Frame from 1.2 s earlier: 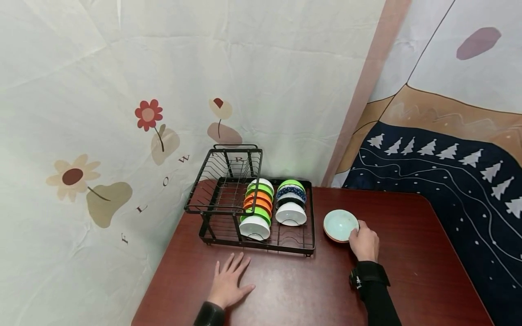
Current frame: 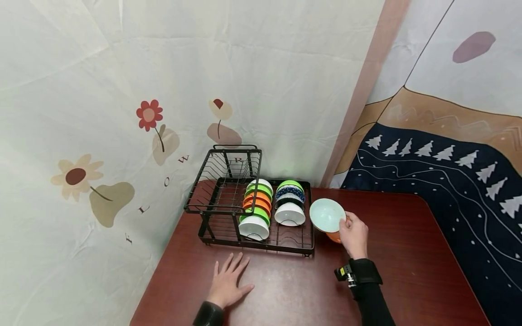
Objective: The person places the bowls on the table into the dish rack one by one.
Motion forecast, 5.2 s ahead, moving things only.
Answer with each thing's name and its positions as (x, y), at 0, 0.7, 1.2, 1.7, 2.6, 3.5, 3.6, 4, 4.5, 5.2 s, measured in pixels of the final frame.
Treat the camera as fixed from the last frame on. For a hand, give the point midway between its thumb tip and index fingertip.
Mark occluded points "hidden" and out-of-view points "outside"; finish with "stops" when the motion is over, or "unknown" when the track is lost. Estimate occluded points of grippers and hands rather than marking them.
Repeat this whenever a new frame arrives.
pale mint-green bowl: (327, 216) (314, 217) (309, 218) (307, 220) (297, 215) (295, 213) (296, 214) (296, 219) (295, 222) (292, 223)
left hand: (252, 275) (268, 258) (297, 213) (300, 220) (290, 213) (289, 209) (291, 211) (292, 218) (291, 219) (287, 218)
right hand: (346, 217) (332, 216) (327, 216) (325, 217) (365, 254) (365, 266) unknown

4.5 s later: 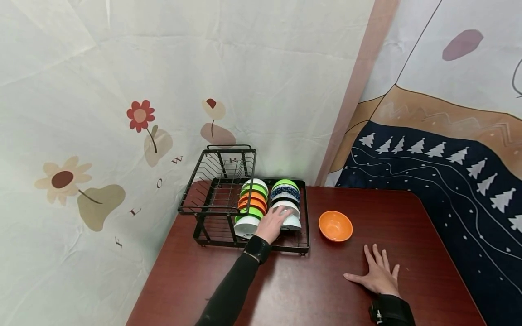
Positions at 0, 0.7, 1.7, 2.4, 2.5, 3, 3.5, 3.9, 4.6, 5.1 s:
orange bowl: (335, 226) (335, 226) (335, 226) (335, 226) (335, 226) (335, 226) (335, 227) (336, 228) (348, 224) (326, 220)
left hand: (286, 218) (283, 218) (264, 245) (248, 273) stops

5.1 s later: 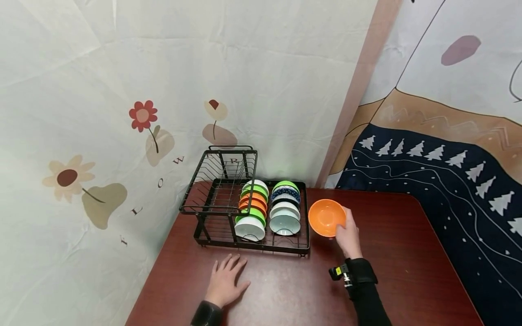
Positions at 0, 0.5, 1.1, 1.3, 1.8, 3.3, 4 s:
orange bowl: (327, 218) (295, 218) (282, 226) (283, 229) (282, 231) stops
right hand: (342, 217) (307, 213) (285, 227) (285, 227) (283, 227) (288, 228) unknown

